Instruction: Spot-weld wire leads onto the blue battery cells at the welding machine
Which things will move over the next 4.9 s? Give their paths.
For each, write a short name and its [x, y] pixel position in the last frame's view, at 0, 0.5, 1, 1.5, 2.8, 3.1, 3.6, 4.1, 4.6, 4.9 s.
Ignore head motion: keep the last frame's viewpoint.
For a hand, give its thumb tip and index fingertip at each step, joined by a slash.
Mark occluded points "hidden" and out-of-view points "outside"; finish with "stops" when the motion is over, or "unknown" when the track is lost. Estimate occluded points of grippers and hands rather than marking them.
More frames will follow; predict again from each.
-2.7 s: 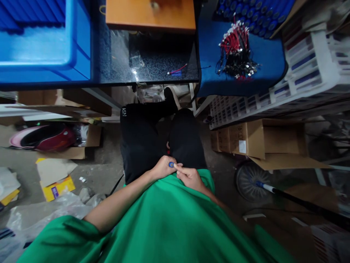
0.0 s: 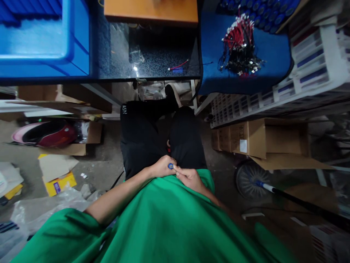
left hand: [179, 172]/[169, 172] [179, 170]/[169, 172] [181, 167]/[170, 171] [182, 165]/[170, 170] [182, 161]/[172, 169] stops

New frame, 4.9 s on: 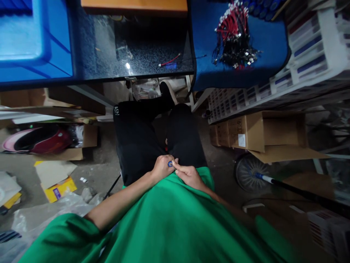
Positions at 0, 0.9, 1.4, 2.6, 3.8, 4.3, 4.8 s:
blue cylindrical battery cell: [170, 164] [170, 164] [170, 164] [171, 164] [165, 152] [160, 144] [173, 151]
red and black wire lead with white connector: hidden hidden hidden hidden [181, 160] [182, 152] [181, 148]
left hand: [180, 159]/[172, 167] [180, 160]/[172, 168] [180, 161]/[172, 168] [182, 162]/[172, 169] [175, 152]/[174, 151] [154, 134]/[162, 136] [168, 148]/[170, 143]
right hand: [174, 171]/[170, 163] [175, 171]/[170, 163] [175, 171]/[169, 164] [175, 172]/[170, 165] [182, 164]/[178, 155] [177, 156]/[177, 149] [172, 151]/[175, 149]

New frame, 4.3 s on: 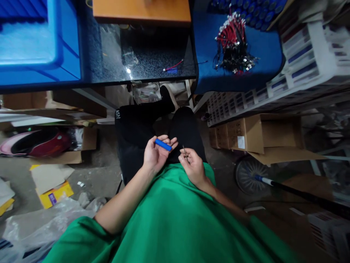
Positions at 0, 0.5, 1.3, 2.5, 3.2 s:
blue cylindrical battery cell: [163, 145] [176, 152] [168, 158] [167, 165] [169, 166]
red and black wire lead with white connector: [185, 153] [183, 149] [176, 161] hidden hidden
left hand: [157, 135]/[165, 137] [171, 149]/[173, 144] [173, 158]/[176, 154] [175, 161]/[178, 155] [176, 163]/[178, 155]
right hand: [180, 156]/[179, 150] [175, 152]/[178, 150] [177, 165]/[174, 156] [174, 172]/[167, 163] [174, 171]/[167, 164]

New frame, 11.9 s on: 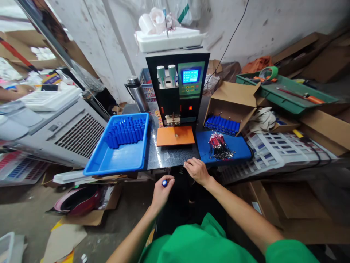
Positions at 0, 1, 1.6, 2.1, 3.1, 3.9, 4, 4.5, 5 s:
blue cylindrical battery cell: [165, 183] [170, 158] [164, 144] [169, 136] [173, 129] stops
red and black wire lead with white connector: hidden [189, 147] [195, 144] [195, 144] [184, 125] [178, 125] stops
left hand: [175, 179]/[174, 179] [182, 155]/[181, 157] [169, 146]/[169, 142] [172, 138]/[168, 134] [177, 132]/[176, 128] stops
right hand: [185, 164]/[183, 165] [182, 152]/[181, 152] [191, 144]/[190, 146] [191, 144]/[190, 146] [181, 124]/[180, 127] [175, 125]/[174, 128] stops

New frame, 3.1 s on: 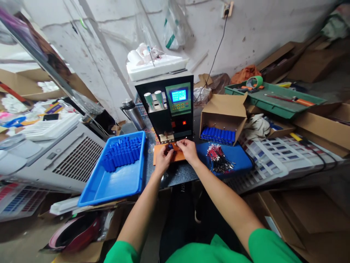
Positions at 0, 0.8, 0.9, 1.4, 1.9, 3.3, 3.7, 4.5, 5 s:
left hand: [174, 150]/[173, 145] [173, 150]/[173, 146] [173, 150]/[173, 146] [173, 149]/[173, 145] [172, 150]/[172, 144] [174, 149]/[173, 144] [170, 160]/[170, 160] [173, 157]/[174, 152] [174, 153]/[174, 147]
right hand: [177, 141]/[177, 144] [172, 143]/[171, 146] [172, 143]/[172, 146] [171, 143]/[171, 146] [172, 143]/[171, 146] [175, 147]/[179, 152] [176, 146]/[179, 152] [178, 147]/[179, 150] [180, 143]/[182, 148]

